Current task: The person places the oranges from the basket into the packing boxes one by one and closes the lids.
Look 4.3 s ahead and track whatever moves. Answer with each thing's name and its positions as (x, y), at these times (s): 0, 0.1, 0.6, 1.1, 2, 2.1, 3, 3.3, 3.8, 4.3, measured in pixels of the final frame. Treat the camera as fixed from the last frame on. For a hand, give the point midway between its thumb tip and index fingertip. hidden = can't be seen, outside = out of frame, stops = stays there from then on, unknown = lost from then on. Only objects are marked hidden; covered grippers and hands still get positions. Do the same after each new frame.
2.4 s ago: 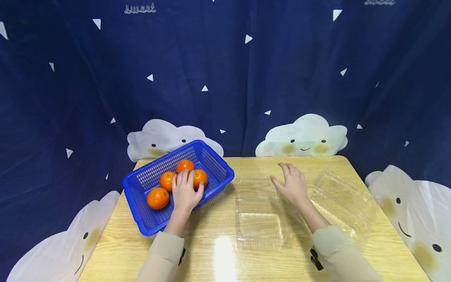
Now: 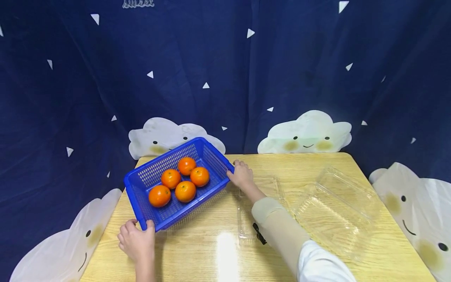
left hand: (144, 221) (144, 222) (144, 222) (142, 223) (138, 219) (137, 218) (133, 211) (132, 209) (130, 205) (129, 203)
right hand: (233, 167) (233, 167) (233, 168) (233, 169) (232, 175) (232, 176) (231, 183) (230, 186) (229, 191) (227, 196)

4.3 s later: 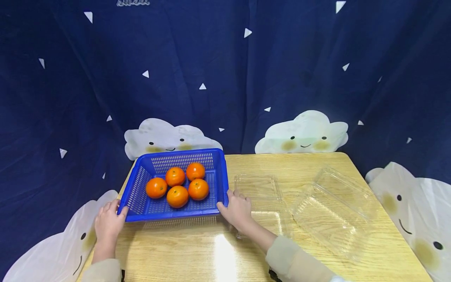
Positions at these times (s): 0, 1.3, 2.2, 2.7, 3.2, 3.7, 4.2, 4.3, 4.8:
right hand: (225, 197) (223, 210) (224, 208) (242, 203) (268, 204) (285, 214) (290, 221) stops

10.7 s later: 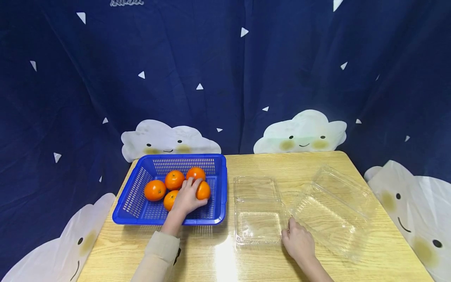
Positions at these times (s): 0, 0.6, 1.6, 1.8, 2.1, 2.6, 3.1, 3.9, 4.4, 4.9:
orange: (202, 190) (208, 184) (231, 184) (237, 187) (245, 192) (259, 204) (265, 212) (271, 218) stops
left hand: (207, 189) (212, 182) (236, 183) (242, 187) (250, 193) (264, 205) (271, 213) (277, 220) stops

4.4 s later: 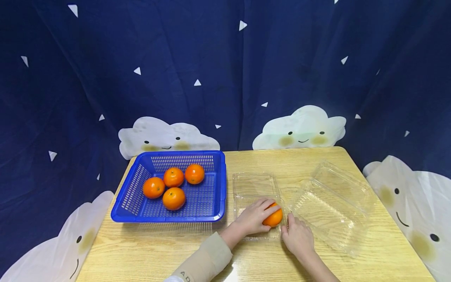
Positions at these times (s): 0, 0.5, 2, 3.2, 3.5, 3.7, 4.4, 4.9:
left hand: (277, 217) (278, 217) (270, 210) (218, 187) (209, 186) (200, 185) (183, 188) (181, 190)

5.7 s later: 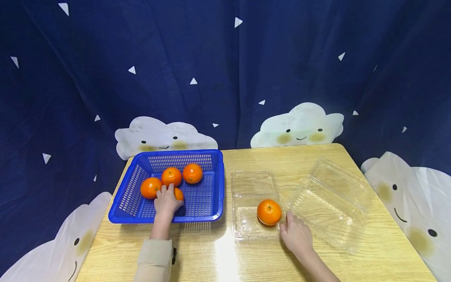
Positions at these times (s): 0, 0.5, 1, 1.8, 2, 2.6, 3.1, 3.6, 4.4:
orange: (176, 196) (176, 196) (177, 194) (183, 185) (187, 183) (199, 181) (213, 182) (223, 185) (241, 199)
left hand: (181, 193) (181, 194) (182, 192) (188, 182) (191, 181) (203, 180) (217, 180) (228, 186) (247, 201)

